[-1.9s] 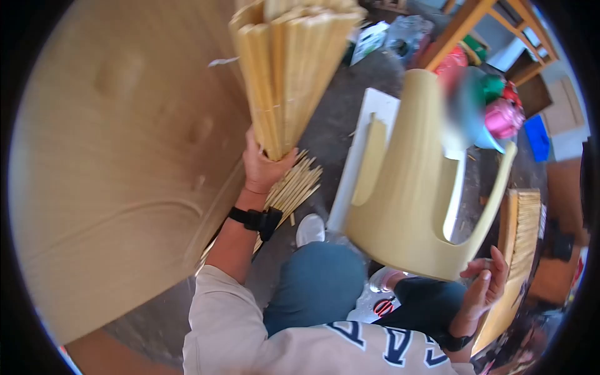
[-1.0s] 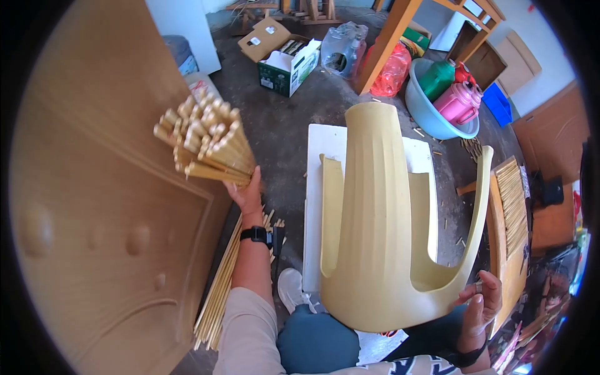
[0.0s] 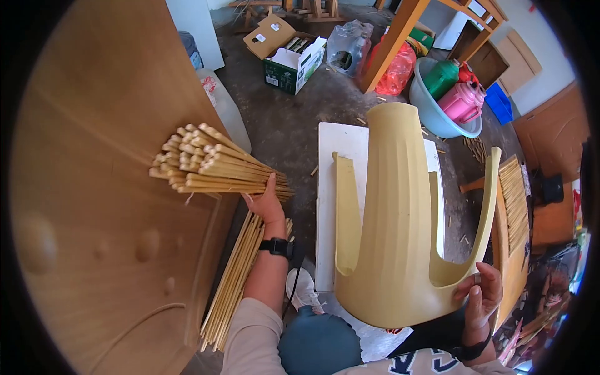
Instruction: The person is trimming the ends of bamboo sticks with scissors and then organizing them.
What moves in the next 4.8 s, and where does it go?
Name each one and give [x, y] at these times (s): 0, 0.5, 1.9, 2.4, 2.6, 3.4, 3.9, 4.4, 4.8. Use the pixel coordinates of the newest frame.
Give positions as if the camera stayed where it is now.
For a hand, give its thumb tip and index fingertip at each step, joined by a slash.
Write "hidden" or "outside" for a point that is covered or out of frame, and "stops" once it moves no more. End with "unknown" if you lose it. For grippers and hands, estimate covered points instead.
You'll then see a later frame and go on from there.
tied bundle of bamboo sticks: [223, 172] [219, 182] [298, 180] stops
yellow plastic stool: [403, 230] [405, 230] [441, 252] [439, 241] [440, 237] [485, 157] [448, 84] [401, 56] [374, 45]
left hand: [272, 174]/[248, 171] [263, 176]/[234, 174] [321, 274]/[306, 239] [425, 317]/[462, 262] [428, 315]/[456, 269] [539, 180]/[525, 125] [487, 71]/[466, 57] [414, 35]/[401, 31] [379, 27]/[365, 24]
right hand: [474, 286]/[479, 260] [476, 287]/[483, 260] [506, 276]/[513, 259] [520, 290]/[523, 278] [523, 293]/[524, 281] [532, 298]/[528, 292] [486, 276]/[484, 263] [463, 276]/[462, 264] [447, 271]/[449, 254]

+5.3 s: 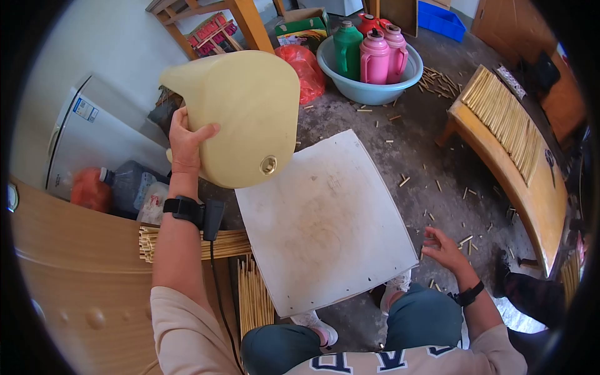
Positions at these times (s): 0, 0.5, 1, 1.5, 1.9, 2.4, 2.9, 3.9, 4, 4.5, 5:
yellow plastic stool: [239, 117] [237, 109] [226, 115] [226, 117] [209, 130] [206, 147] [203, 149] [214, 151] [215, 152] [210, 145] [207, 154]
left hand: [213, 120]/[196, 105] [242, 137]/[225, 105] [220, 119]/[201, 102] [193, 129]/[190, 126] [177, 142]/[180, 137] [171, 164]/[176, 158] [166, 165]/[171, 159] [188, 147]/[190, 145] [186, 148]/[187, 147] [184, 144]/[186, 143] [218, 166]/[192, 171]
right hand: [423, 251]/[426, 228] [420, 251]/[423, 229] [423, 251]/[427, 230] [421, 253]/[425, 234] [420, 254]/[425, 235] [415, 253]/[420, 231] [416, 256]/[421, 235] [410, 254]/[416, 235] [409, 254]/[415, 235] [411, 254]/[412, 243] [411, 251]/[410, 244]

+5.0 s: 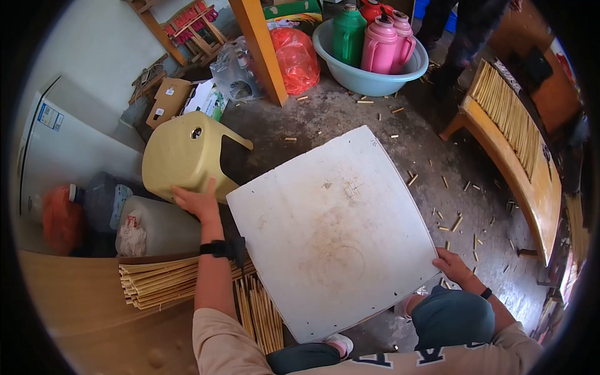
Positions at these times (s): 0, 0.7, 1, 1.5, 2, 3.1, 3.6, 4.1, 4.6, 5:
yellow plastic stool: [187, 157] [187, 165] [182, 171] stops
loose bunch of bamboo sticks: [259, 314] [259, 314] [259, 314] [259, 314] [259, 314] [262, 326] [264, 338] outside outside hidden
left hand: [203, 174]/[172, 182] [193, 180]/[166, 152] [235, 309]/[201, 277] outside outside [274, 350]/[251, 341] [269, 355]/[256, 349] outside outside unknown
right hand: [435, 258]/[431, 250] [435, 261]/[435, 250] [484, 285]/[482, 272] [501, 336]/[501, 313] [474, 360]/[492, 342] [484, 352]/[504, 322] [481, 356]/[501, 328] [474, 362]/[494, 340] [464, 368]/[486, 348] [469, 366]/[491, 342]

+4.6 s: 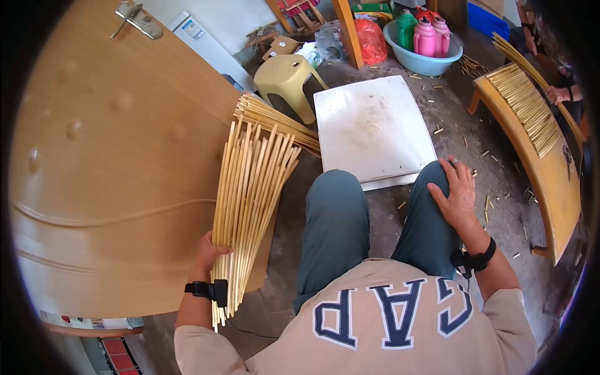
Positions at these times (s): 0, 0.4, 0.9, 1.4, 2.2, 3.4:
loose bunch of bamboo sticks: [248, 214] [213, 122] [264, 27] [348, 92] [356, 121] [361, 123]
left hand: [230, 249]/[227, 230] [194, 170]/[195, 138] outside [344, 76]/[341, 68] [360, 116]/[356, 119] [271, 117]/[266, 119]
right hand: [433, 185]/[444, 159] [438, 188]/[451, 162] [457, 197]/[473, 166] [422, 197]/[432, 138] [393, 160]/[388, 124] [385, 147]/[380, 131]

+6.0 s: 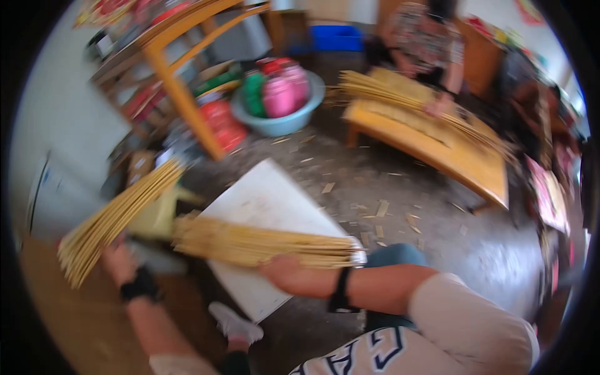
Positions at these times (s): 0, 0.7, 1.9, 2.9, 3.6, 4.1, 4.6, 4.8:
tied bundle of bamboo sticks: [117, 217] [109, 224] [124, 236] stops
loose bunch of bamboo sticks: [264, 246] [228, 251] [247, 255] stops
left hand: [98, 252]/[95, 245] [107, 236]/[108, 232] [170, 276]/[169, 271] [285, 363]/[275, 357] [293, 359]/[282, 349] [276, 349]/[272, 336] [268, 349]/[263, 337] [267, 347]/[263, 338]
right hand: [250, 276]/[254, 272] [269, 290]/[249, 269] [243, 301]/[237, 292] outside/[241, 364] [293, 365]/[274, 368] [282, 360]/[276, 360] [276, 361]/[266, 360] [276, 361]/[265, 359]

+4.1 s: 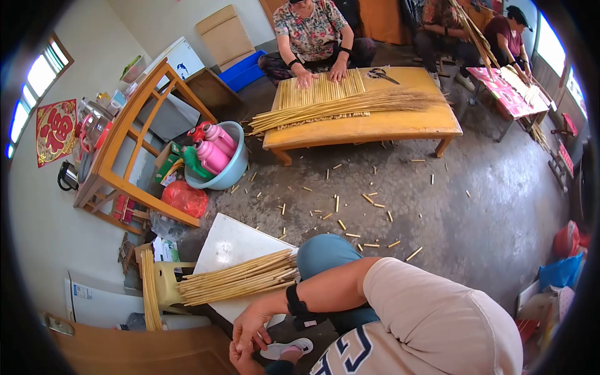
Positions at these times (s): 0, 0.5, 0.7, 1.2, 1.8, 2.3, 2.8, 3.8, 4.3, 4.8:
left hand: [238, 339]/[236, 331] [239, 341]/[237, 334] [240, 340]/[239, 335] [236, 338]/[237, 337] [235, 337]/[232, 335] [238, 341]/[229, 339] [235, 342]/[230, 340] [237, 341]/[227, 339] [224, 347]/[223, 342] [233, 335]/[230, 328]
right hand: [240, 347]/[246, 350] [240, 349]/[242, 351] [240, 349]/[241, 350] [232, 345]/[235, 348] [224, 340]/[228, 346] [216, 331]/[219, 337] [214, 329]/[217, 337] [214, 315]/[216, 327] [248, 352]/[237, 354] [254, 339]/[245, 333]

